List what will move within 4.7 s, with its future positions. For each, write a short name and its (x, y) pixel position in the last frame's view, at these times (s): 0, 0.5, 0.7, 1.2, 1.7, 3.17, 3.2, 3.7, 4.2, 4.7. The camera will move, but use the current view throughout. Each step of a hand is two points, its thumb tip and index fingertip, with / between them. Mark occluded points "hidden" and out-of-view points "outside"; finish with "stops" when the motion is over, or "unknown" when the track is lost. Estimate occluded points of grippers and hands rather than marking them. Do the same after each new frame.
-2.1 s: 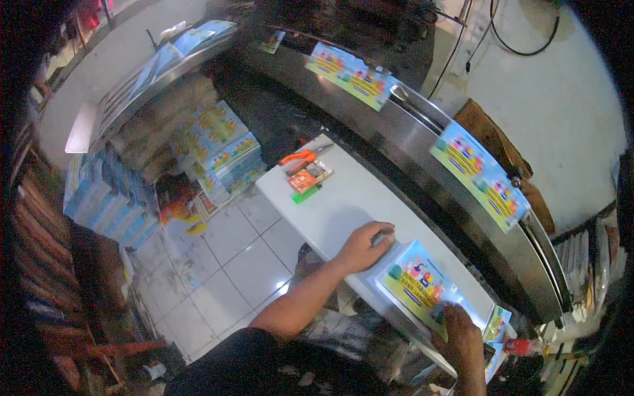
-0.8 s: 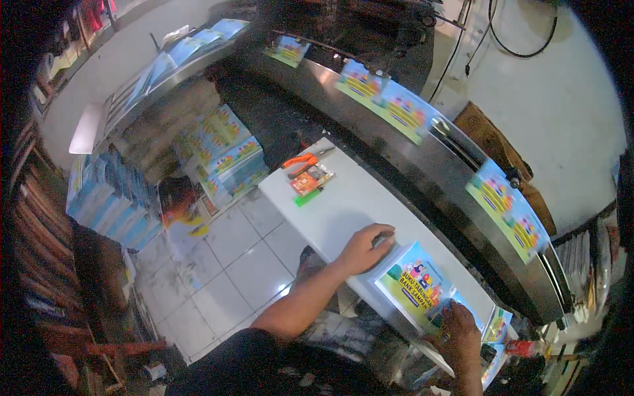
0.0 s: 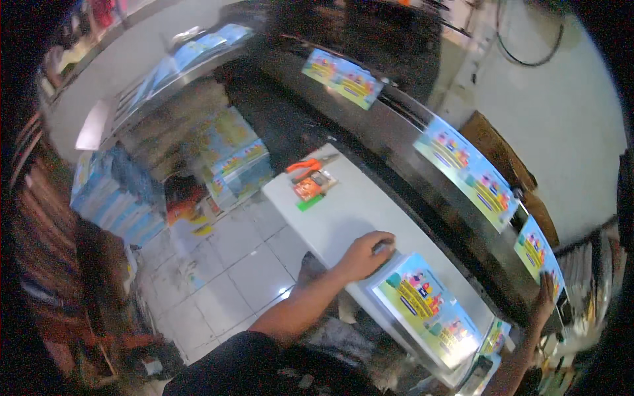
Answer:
colorful booklet: (537, 252) (456, 165) (456, 165) (456, 165) (456, 165) (456, 165) (456, 165) hidden hidden hidden
colorful booklet: (428, 310) (434, 307) (426, 307) (500, 262) (339, 81) stops
colorful booklet: hidden hidden hidden hidden (439, 296) (439, 296) (439, 296) (431, 300) (426, 316) (582, 210)
left hand: (391, 251)/(393, 240) (387, 250)/(387, 239) (386, 248)/(386, 237) (386, 246)/(386, 236) (376, 247)/(378, 237) (383, 249)/(384, 239) (383, 249)/(385, 239) (385, 249)/(387, 238) (392, 250)/(393, 241) (383, 248)/(382, 239)
right hand: (543, 288)/(545, 275) (417, 352)/(439, 319) (421, 352)/(445, 318) (539, 281)/(543, 270) (484, 311)/(493, 296) (480, 320)/(490, 302) (458, 327)/(472, 306) (423, 347)/(441, 315) (413, 349)/(436, 323) (575, 260)/(578, 245)

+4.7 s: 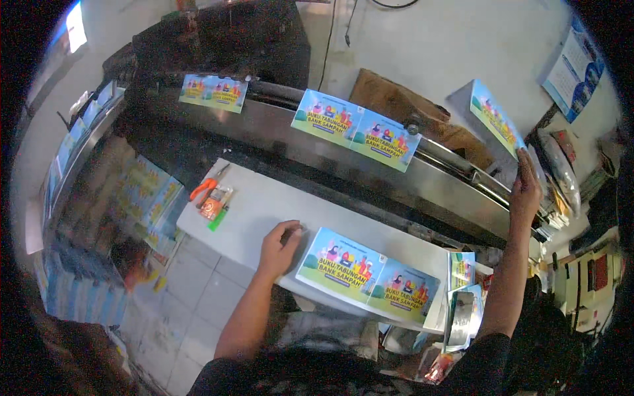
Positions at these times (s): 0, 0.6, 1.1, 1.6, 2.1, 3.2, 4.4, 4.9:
colorful booklet: (495, 119) (206, 94) stops
colorful booklet: (369, 276) (369, 276) (371, 271) (365, 273) (358, 292) (355, 287) (349, 128) (349, 128)
left hand: (300, 232)/(297, 224) (298, 232)/(298, 223) (301, 231)/(300, 222) (299, 230)/(297, 222) (297, 232)/(298, 225) (345, 355)/(352, 343) (343, 331)/(348, 313) (344, 329)/(354, 307)
right hand: (515, 170)/(512, 155) (453, 222)/(453, 211) (378, 313)/(384, 279) (420, 276)/(411, 266) (378, 316)/(383, 277) (366, 326)/(373, 290) (434, 234)/(435, 214) (378, 315)/(385, 276)

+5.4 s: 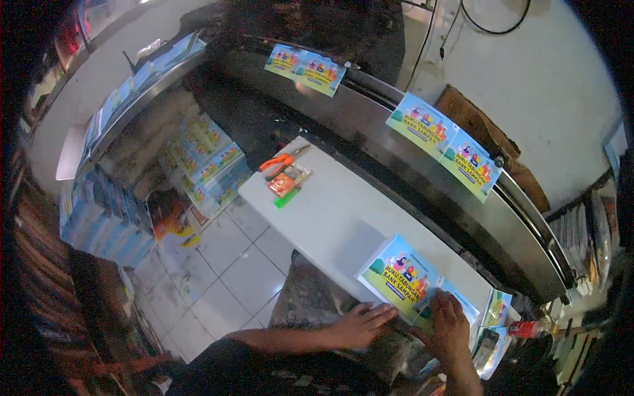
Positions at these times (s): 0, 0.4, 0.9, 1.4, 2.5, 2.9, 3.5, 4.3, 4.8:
colorful booklet: (418, 287) (470, 270) (299, 56) (299, 56) (299, 56) (299, 56) (299, 56) (299, 56) hidden
colorful booklet: hidden (404, 295) (404, 295) (417, 290) (527, 222) (304, 68) stops
colorful booklet: hidden hidden hidden hidden (415, 293) (415, 289) (407, 292) (443, 148) (443, 148)
left hand: (377, 335)/(387, 325) (372, 340)/(387, 328) (365, 331)/(367, 314) (351, 233)/(335, 207) (344, 231)/(334, 209) (347, 231)/(339, 210) (346, 232)/(340, 213) (340, 232)/(334, 217) (346, 233)/(343, 217)
right hand: (416, 333)/(437, 298) (507, 273)/(508, 270) (515, 267)/(517, 252) (413, 338)/(429, 306) (531, 244)/(533, 237) (416, 328)/(431, 300) (442, 314)/(446, 295) (420, 329)/(432, 301) (424, 325)/(433, 301)

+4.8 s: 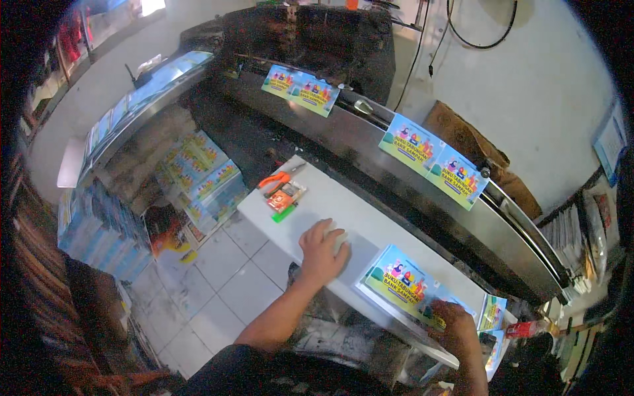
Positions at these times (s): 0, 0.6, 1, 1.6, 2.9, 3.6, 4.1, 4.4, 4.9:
colorful booklet: (418, 293) (531, 210) (428, 160) (428, 160) (428, 160) (428, 160) (428, 160) (428, 160) hidden
colorful booklet: hidden (412, 297) (412, 297) (411, 294) (437, 168) stops
colorful booklet: hidden hidden hidden hidden (421, 289) (469, 248) (322, 88) stops
left hand: (346, 247)/(342, 232) (346, 246)/(342, 231) (344, 248)/(339, 233) (347, 245)/(342, 231) (364, 248)/(360, 236) (360, 244)/(356, 233) (364, 240)/(359, 228) stops
right hand: (427, 331)/(435, 307) (543, 234)/(545, 221) (441, 319)/(451, 293) (416, 338)/(434, 306) (427, 322)/(438, 295) (506, 255)/(507, 248) (494, 267)/(498, 255) (427, 310)/(437, 287) (427, 312)/(432, 292)

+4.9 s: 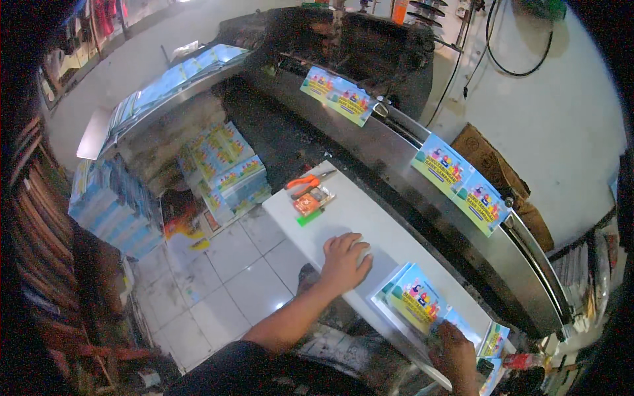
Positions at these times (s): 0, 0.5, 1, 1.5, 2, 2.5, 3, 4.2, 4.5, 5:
colorful booklet: (428, 315) (552, 226) (458, 166) stops
colorful booklet: hidden (425, 316) (423, 310) (420, 314) (526, 237) (585, 264) (532, 279) (438, 313) (460, 291) (544, 257)
folded white inner pages: hidden hidden hidden hidden (461, 293) (473, 307) (447, 258) hidden hidden hidden
right hand: (429, 351)/(440, 329) (549, 267)/(555, 255) (429, 346)/(444, 316) (456, 328)/(459, 316) (535, 266)/(539, 246) (596, 290)/(603, 282) (563, 296)/(568, 283) (426, 351)/(443, 320) (513, 298)/(510, 290) (535, 295)/(542, 276)

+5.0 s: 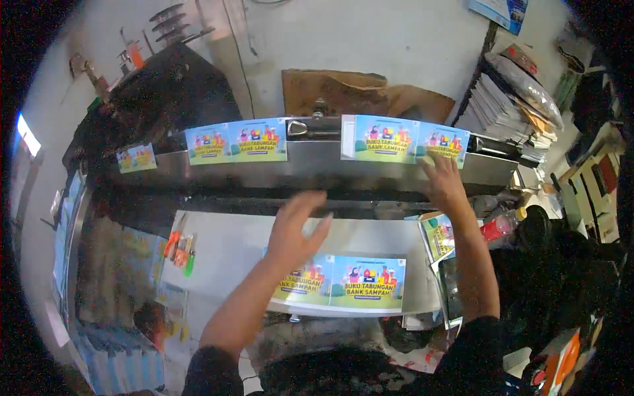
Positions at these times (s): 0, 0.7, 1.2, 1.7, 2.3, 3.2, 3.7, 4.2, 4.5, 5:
colorful booklet: (408, 141) (245, 158) stops
colorful booklet: (335, 282) (335, 282) (335, 282) (335, 274) (402, 77) (395, 146) stops
left hand: (328, 223)/(320, 198) (355, 144)/(342, 126) (223, 253)/(216, 242) (239, 258)/(233, 249) (232, 260)/(229, 255) (231, 254)/(229, 250) (232, 259)/(227, 253) stops
right hand: (432, 179)/(423, 158) (451, 308)/(462, 291) (330, 307)/(330, 272) (347, 313)/(339, 286) (441, 123)/(429, 102) outside (353, 314)/(343, 290) (353, 312)/(344, 278) (344, 303)/(342, 285) (373, 244)/(370, 237)

